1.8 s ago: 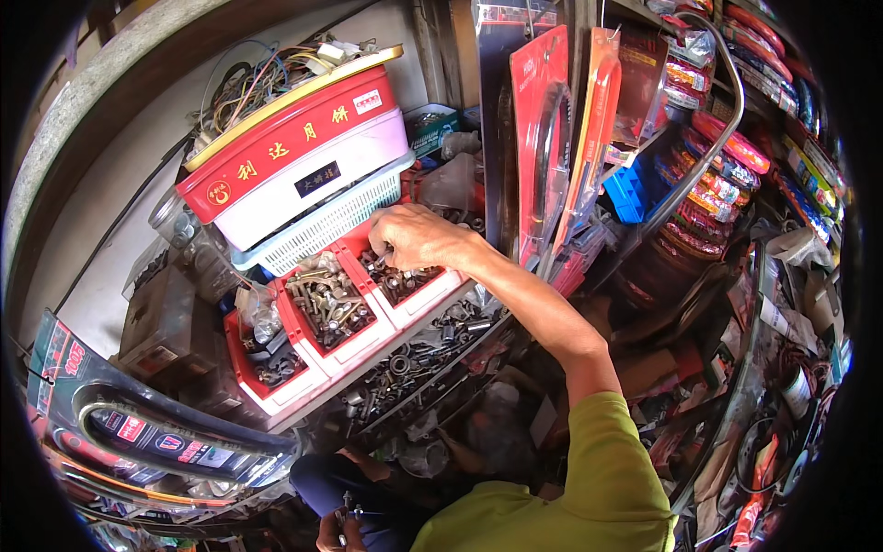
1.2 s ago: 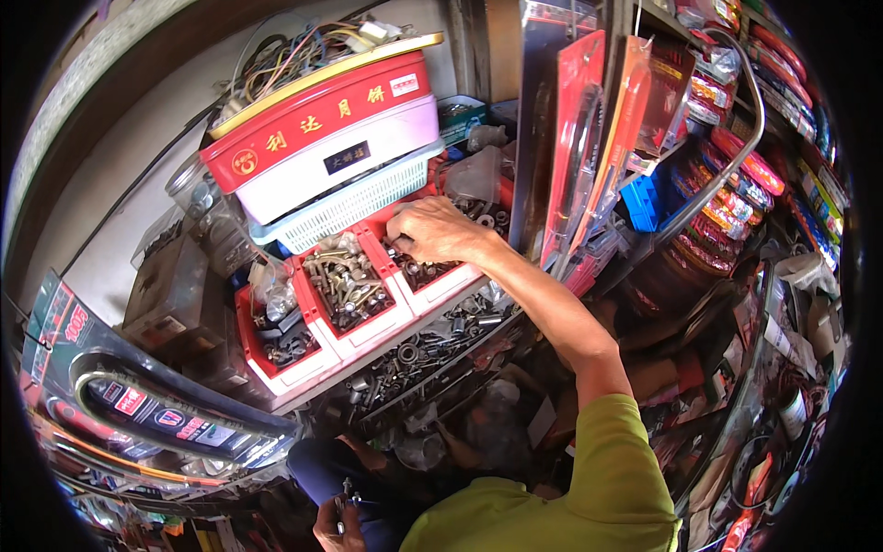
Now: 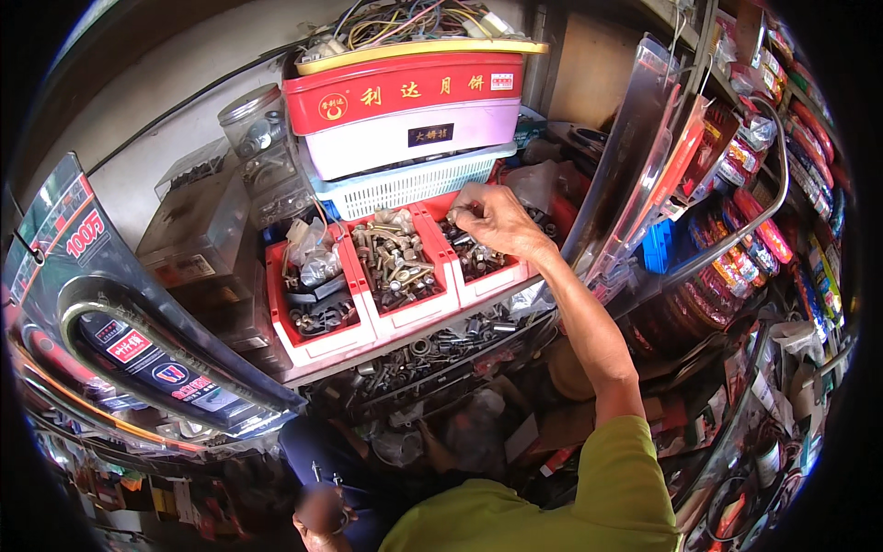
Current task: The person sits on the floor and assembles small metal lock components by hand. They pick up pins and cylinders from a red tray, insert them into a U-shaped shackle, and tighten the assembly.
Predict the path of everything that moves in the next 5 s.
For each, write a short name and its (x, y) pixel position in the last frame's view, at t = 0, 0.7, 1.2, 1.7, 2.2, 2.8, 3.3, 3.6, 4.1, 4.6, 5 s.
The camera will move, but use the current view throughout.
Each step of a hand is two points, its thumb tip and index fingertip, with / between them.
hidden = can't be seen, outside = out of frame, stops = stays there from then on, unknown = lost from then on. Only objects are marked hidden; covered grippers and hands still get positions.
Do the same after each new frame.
small silver nut: (453, 215) hidden hidden (426, 275) (352, 475) (330, 486) (350, 489) (352, 485) (410, 249) hidden hidden
left hand: (323, 493)/(332, 488) (348, 486)/(360, 482) (338, 490)/(350, 486) (333, 488)/(350, 481) (343, 495)/(340, 483) (341, 496)/(342, 492) (354, 509)/(345, 498) (349, 509)/(346, 497) (332, 497)/(336, 499) stops
right hand: (456, 219)/(458, 214) (471, 260)/(470, 253) (443, 272)/(436, 266) (434, 274)/(429, 267) (355, 472)/(345, 469) (337, 488)/(329, 482) (355, 486)/(341, 485) (358, 486)/(340, 478) (423, 250)/(420, 230) (415, 269)/(408, 269) (421, 269)/(406, 267)

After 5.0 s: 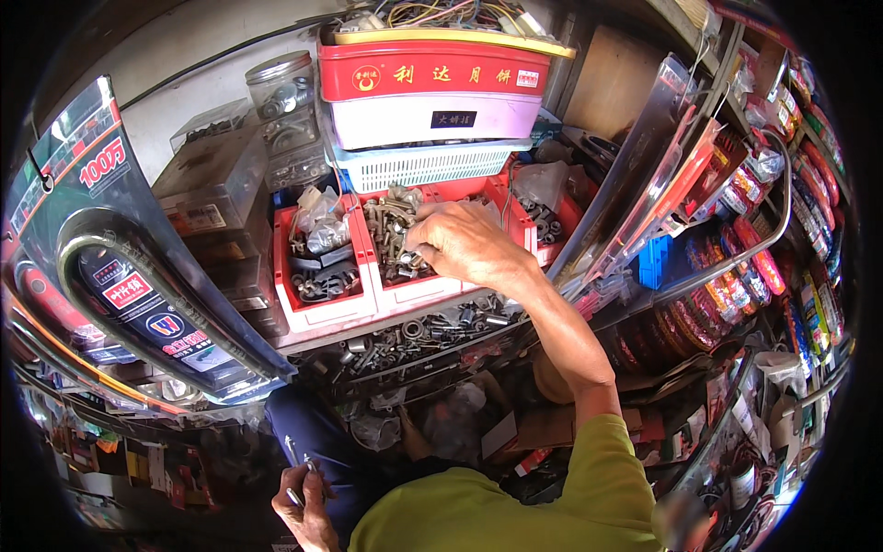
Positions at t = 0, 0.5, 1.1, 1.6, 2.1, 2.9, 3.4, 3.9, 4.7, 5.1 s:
bunch of silver U-bolts: (298, 468) (298, 467) (296, 466) (293, 469) (293, 469) (297, 465) (324, 460) (398, 475) (400, 472) (404, 465)
left hand: (317, 470)/(322, 471) (316, 468)/(321, 467) (311, 468)/(317, 462) (306, 468)/(310, 463) (307, 468)/(312, 463) (311, 466)/(318, 468) (340, 465)/(346, 468) (408, 482)/(409, 481) (410, 473)/(409, 468) (421, 468)/(420, 461)
right hand: (426, 249)/(411, 246) (446, 244)/(441, 245) (410, 256)/(404, 243) (407, 233)/(406, 231) (417, 248)/(413, 241) (475, 234)/(468, 232) (482, 250)/(475, 242) (476, 214)/(473, 202) (478, 244)/(459, 224) (491, 229)/(478, 219)

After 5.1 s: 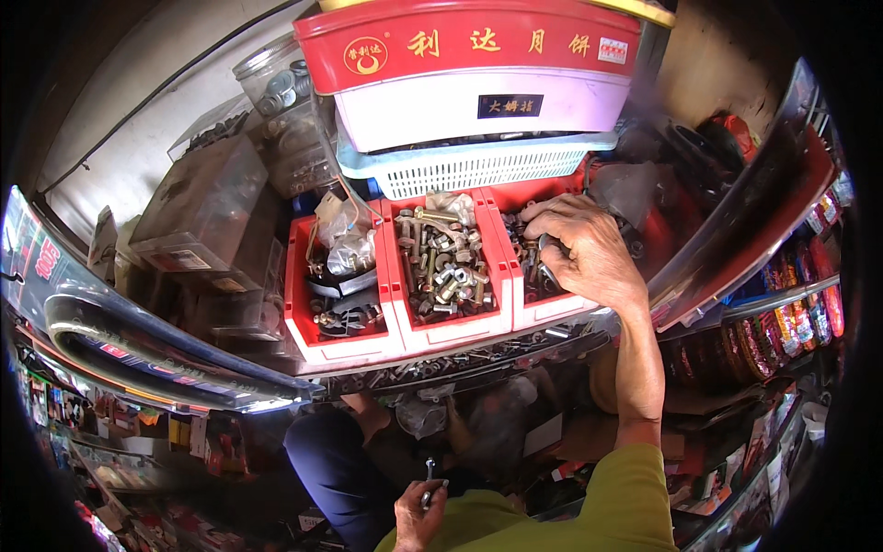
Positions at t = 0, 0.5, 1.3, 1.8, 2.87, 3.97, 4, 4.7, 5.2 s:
bunch of silver U-bolts: (429, 483) (424, 477) (365, 475) (305, 482) (303, 479) (298, 486) (297, 485) (296, 484) (306, 481)
small metal nut: hidden hidden (436, 247) (330, 472) (314, 488) hidden hidden hidden hidden
left hand: (446, 489)/(446, 481) (432, 481)/(433, 472) (380, 467)/(384, 458) (321, 491)/(324, 482) (329, 499)/(321, 493) (321, 485)/(318, 482) (321, 485)/(317, 482) (323, 484)/(319, 473) (323, 483)/(321, 471)
right hand: (556, 246)/(541, 233) (458, 259)/(460, 250) (445, 246)/(434, 234) (338, 473)/(322, 460) (320, 499)/(315, 485) (477, 235)/(482, 216) (457, 243)/(461, 225) (440, 249)/(450, 241) (442, 271)/(439, 261)

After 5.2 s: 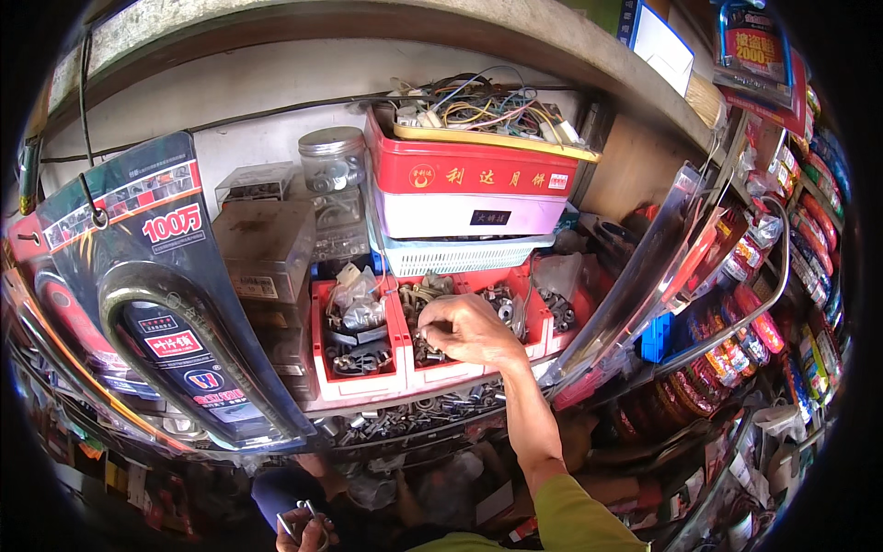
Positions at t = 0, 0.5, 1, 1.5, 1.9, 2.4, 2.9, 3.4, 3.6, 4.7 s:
bunch of silver U-bolts: (299, 519) (301, 518) (306, 518) (319, 516) (310, 516) (310, 517) (315, 517) (319, 518) stops
small brassy flange nut: hidden hidden (431, 308) hidden hidden hidden hidden hidden hidden (345, 519)
left hand: (318, 519)/(314, 509) (319, 518)/(314, 509) (321, 516)/(318, 507) (347, 524)/(340, 516) (334, 524)/(330, 518) (336, 526)/(331, 521) (344, 527)/(338, 519) (350, 529)/(343, 522) stops
right hand: (429, 332)/(427, 325) (421, 339)/(420, 329) (432, 310)/(432, 301) (342, 515)/(337, 506) (331, 519)/(325, 515) (339, 521)/(326, 513) (342, 526)/(333, 515) (348, 526)/(345, 517) (352, 524)/(358, 518) (351, 519)/(338, 509)

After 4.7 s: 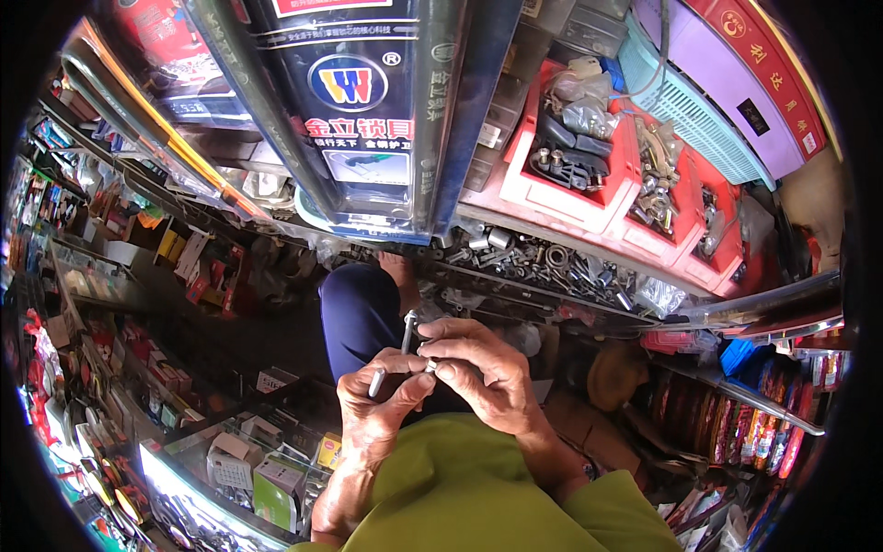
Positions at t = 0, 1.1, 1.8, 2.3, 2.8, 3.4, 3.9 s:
bunch of silver U-bolts: (404, 351) (403, 351) (405, 352) (396, 366) (337, 320) (347, 367) (350, 361)
small brassy flange nut: (430, 366) (432, 369) (438, 367) hidden hidden (425, 363) (402, 370)
left hand: (430, 381)/(427, 367) (435, 384)/(429, 372) (438, 387)/(434, 371) (438, 385)/(447, 371) (379, 344)/(376, 338) (392, 394)/(390, 384) (397, 392)/(393, 375)
right hand: (438, 369)/(430, 349) (434, 377)/(431, 353) (426, 382)/(436, 356) (448, 365)/(446, 353) (372, 322)/(366, 305) (427, 372)/(410, 345) (402, 386)/(397, 356)

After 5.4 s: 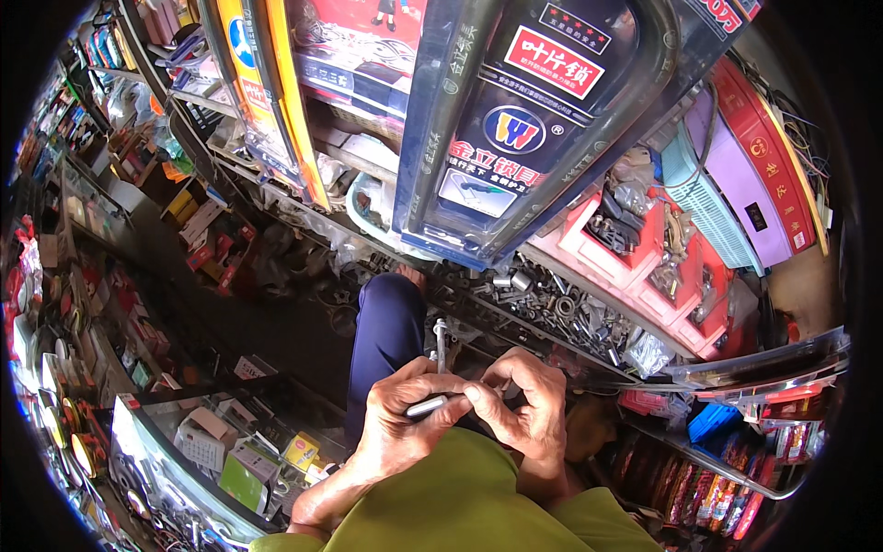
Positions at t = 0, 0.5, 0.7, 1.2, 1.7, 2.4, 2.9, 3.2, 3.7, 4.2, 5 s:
bunch of silver U-bolts: (437, 370) (447, 373) (444, 367) (432, 359) (442, 365) (443, 365) (441, 361) (438, 360) (414, 350) (458, 371) (445, 359)
small brassy flange nut: hidden (480, 392) (474, 385) (467, 381) (473, 388) (476, 384) (472, 380) (463, 377) (438, 362) (456, 373) (456, 363)
left hand: (470, 407)/(471, 390) (474, 409)/(470, 395) (470, 402)/(465, 388) (460, 394)/(454, 381) (468, 405)/(462, 390) (469, 404)/(456, 390) (463, 395)/(455, 387) (457, 390)/(445, 382) (435, 376)/(424, 371) (451, 387)/(437, 380) (457, 387)/(445, 369)
right hand: (466, 384)/(489, 385) (497, 373)/(497, 402) (518, 367)/(495, 407) (513, 398)/(482, 364) (460, 405)/(471, 375) (460, 397)/(471, 369) (463, 407)/(467, 367) (482, 391)/(479, 381) (502, 450)/(487, 439) (501, 343)/(475, 335) (464, 387)/(459, 357)

